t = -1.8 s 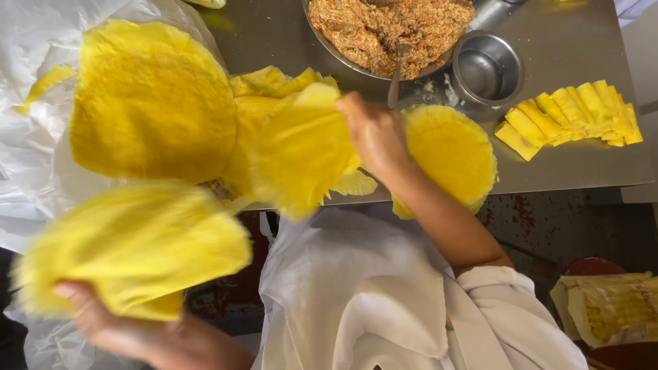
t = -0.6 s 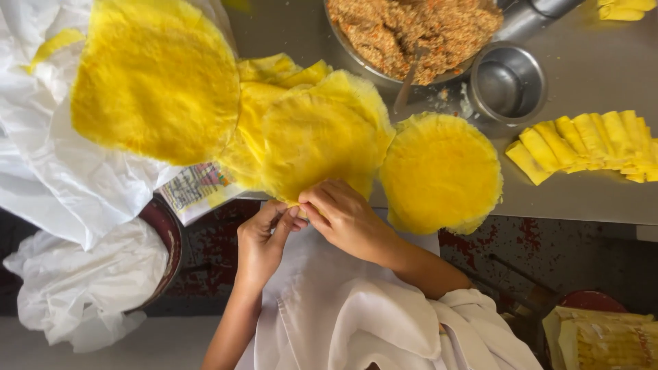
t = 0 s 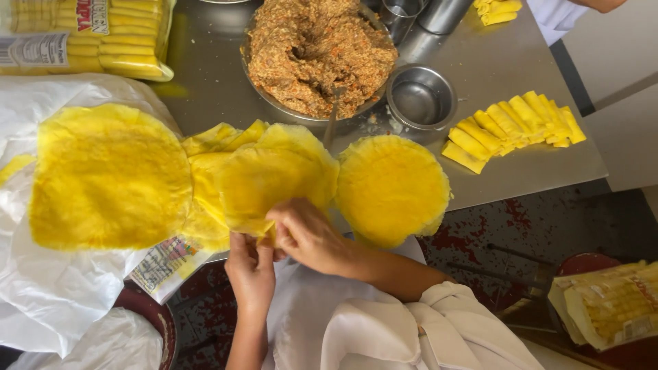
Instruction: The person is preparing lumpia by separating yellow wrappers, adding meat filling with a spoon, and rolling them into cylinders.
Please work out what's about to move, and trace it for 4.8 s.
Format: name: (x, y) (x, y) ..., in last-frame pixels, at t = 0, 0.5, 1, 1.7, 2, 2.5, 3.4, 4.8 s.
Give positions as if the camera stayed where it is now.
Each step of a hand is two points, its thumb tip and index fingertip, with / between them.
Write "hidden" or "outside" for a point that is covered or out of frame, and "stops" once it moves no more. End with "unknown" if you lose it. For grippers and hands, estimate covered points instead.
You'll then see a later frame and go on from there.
yellow lumpia wrapper: (392, 189) (392, 189) (392, 189) (392, 189) (392, 189) (392, 189) (394, 185) (436, 203)
yellow lumpia wrapper: (276, 183) (265, 208) (270, 226) (250, 254) (126, 286) (221, 177) (245, 180) (245, 180)
yellow lumpia wrapper: hidden hidden hidden hidden (235, 211) (279, 195) hidden hidden
left hand: (264, 235)/(258, 235) (232, 256)/(238, 228) (245, 252)/(254, 233) (206, 248)/(223, 237) (68, 314)/(89, 286) (212, 201)/(215, 169) (371, 235)/(380, 236) (106, 262)/(110, 246)
right hand: (279, 224)/(271, 222) (300, 201)/(282, 193) (290, 210)/(273, 202) (270, 214)/(249, 204) (280, 179)/(279, 180) (305, 193)/(302, 167) (382, 219)/(381, 207) (483, 174)/(485, 160)

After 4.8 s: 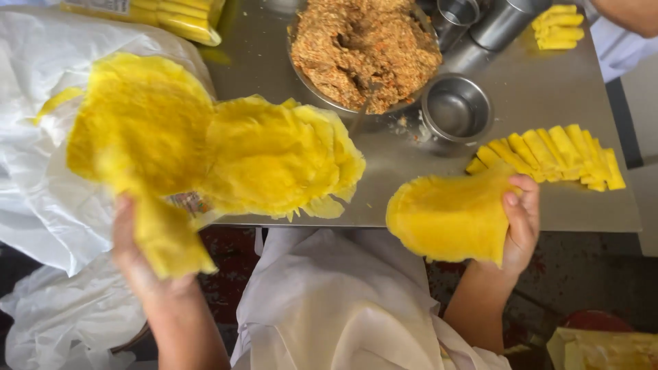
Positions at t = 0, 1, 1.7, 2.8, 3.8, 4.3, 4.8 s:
yellow lumpia wrapper: (452, 218) (379, 184) (379, 186) (355, 190) (165, 220) (256, 170) (254, 170)
yellow lumpia wrapper: (159, 226) (285, 154) (285, 154) (285, 154) (285, 154) hidden hidden
yellow lumpia wrapper: hidden hidden hidden (384, 191) (427, 198) (249, 166) (249, 166)
left hand: (129, 198)/(135, 185) (325, 217)/(324, 216) (330, 224)/(337, 219) (308, 195)/(323, 183) (136, 214)/(133, 211) (201, 211)/(218, 196) (247, 233)/(253, 232)
right hand: (508, 197)/(513, 184) (336, 226)/(331, 206) (344, 216)/(344, 214) (395, 194)/(384, 195) (460, 186)/(450, 181) (278, 218)/(255, 205) (246, 233)/(248, 232)

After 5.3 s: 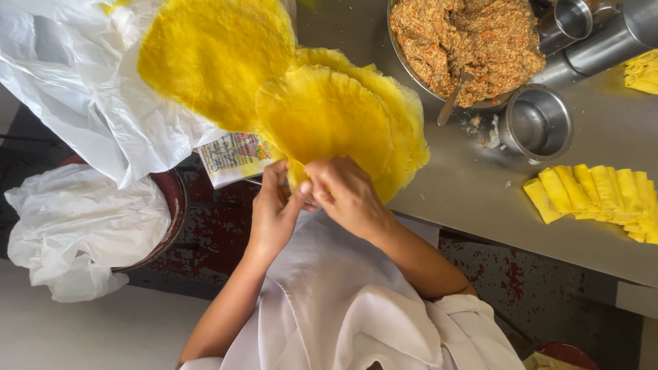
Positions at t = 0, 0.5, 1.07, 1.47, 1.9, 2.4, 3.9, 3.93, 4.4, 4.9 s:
yellow lumpia wrapper: (325, 123) (342, 165) (350, 179) (477, 179) (582, 216) (423, 172) (432, 172) (433, 171) (431, 173) (429, 178)
yellow lumpia wrapper: hidden (318, 125) (321, 173) (269, 156) (447, 135) (465, 111) stops
left hand: (304, 183)/(295, 169) (284, 185)/(306, 161) (300, 163)/(315, 182) (187, 140)/(205, 127) (346, 91)/(333, 50) (363, 184)/(368, 183) (381, 195)/(387, 192) (381, 196)/(387, 193) (375, 191)/(380, 200) (370, 174)/(367, 183)
right hand: (309, 175)/(315, 184) (342, 150)/(335, 147) (350, 168)/(354, 145) (535, 167)/(524, 146) (615, 222)/(620, 207) (407, 187)/(408, 164) (389, 197)/(392, 186) (389, 197)/(393, 187) (390, 198)/(392, 189) (409, 192)/(410, 188)

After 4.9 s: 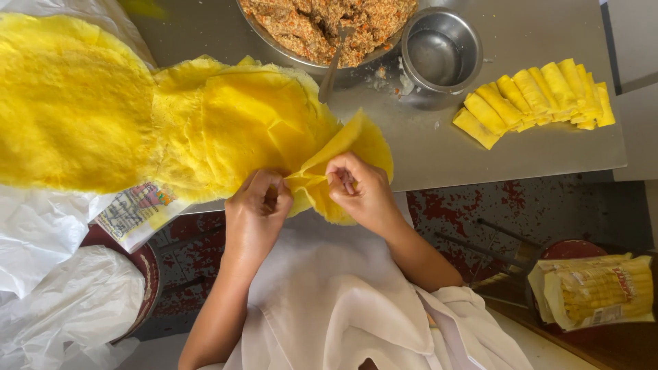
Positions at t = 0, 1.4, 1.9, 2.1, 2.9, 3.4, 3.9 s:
yellow lumpia wrapper: (344, 159) (345, 180) (418, 158) (416, 167) (397, 155) (389, 155) (385, 168)
yellow lumpia wrapper: (303, 185) (275, 209) (271, 184) (268, 151) hidden hidden hidden
loose pile of yellow wrappers: (236, 128) (236, 128) (236, 128) (249, 140) (165, 132) (113, 127) hidden
left hand: (280, 181)/(282, 190) (235, 179)/(244, 171) (271, 140)/(286, 122) (249, 101)/(208, 51) unknown
right hand: (333, 180)/(330, 176) (360, 149)/(353, 147) (445, 139)/(443, 121) (442, 150)/(434, 141) (432, 146)/(417, 131) (425, 149)/(410, 140) (419, 147)/(405, 136)

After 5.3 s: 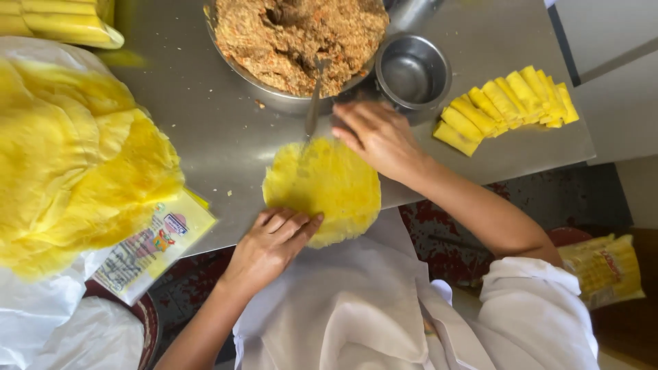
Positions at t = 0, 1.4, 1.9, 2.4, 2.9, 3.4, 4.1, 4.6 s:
metal fork: (314, 101) (413, 156) (371, 141) (305, 89) stops
yellow lumpia wrapper: (322, 191) (321, 183) (322, 185) (316, 161) (323, 169) (325, 168) (323, 160) (328, 159)
left hand: (297, 227)/(318, 213) (305, 224)/(304, 228) (307, 223)/(305, 228) (306, 176)/(299, 169) (304, 207)/(314, 194) (304, 206)/(308, 188) (318, 199)/(331, 186) (330, 196)/(336, 182)
right hand: (328, 137)/(326, 102) (412, 154)/(401, 158) (378, 138)/(368, 142) (338, 128)/(327, 122) (362, 197)/(349, 184) (382, 194)/(366, 179) (346, 190)/(334, 182) (366, 127)/(369, 89)

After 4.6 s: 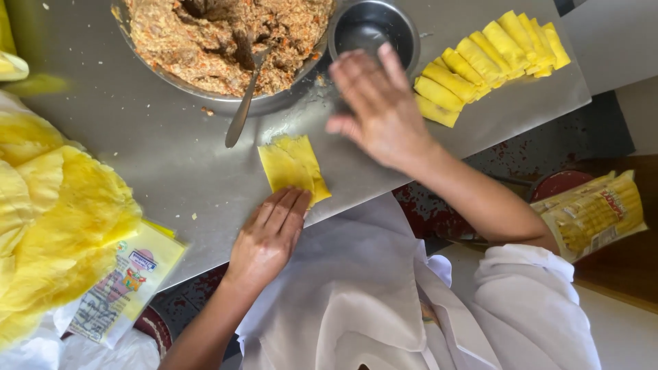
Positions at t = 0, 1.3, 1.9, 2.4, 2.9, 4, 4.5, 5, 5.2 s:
yellow lumpia wrapper: (294, 171) (295, 164) (291, 158) (287, 147) (322, 201) (433, 128) (443, 129) stops
yellow lumpia wrapper: hidden hidden hidden hidden hidden hidden (177, 238) (301, 258) (311, 236)
left hand: (304, 209)/(308, 194) (284, 204)/(297, 188) (284, 177)/(285, 162) (269, 164)/(280, 143) (316, 214)/(309, 190) unknown
right hand: (327, 131)/(327, 83) (319, 187)/(307, 187) (311, 161)/(299, 156) (297, 146)/(288, 138) (326, 210)/(305, 182) (412, 157)/(422, 135) (273, 257)/(246, 165) (322, 287)/(306, 282) (322, 187)/(308, 178)

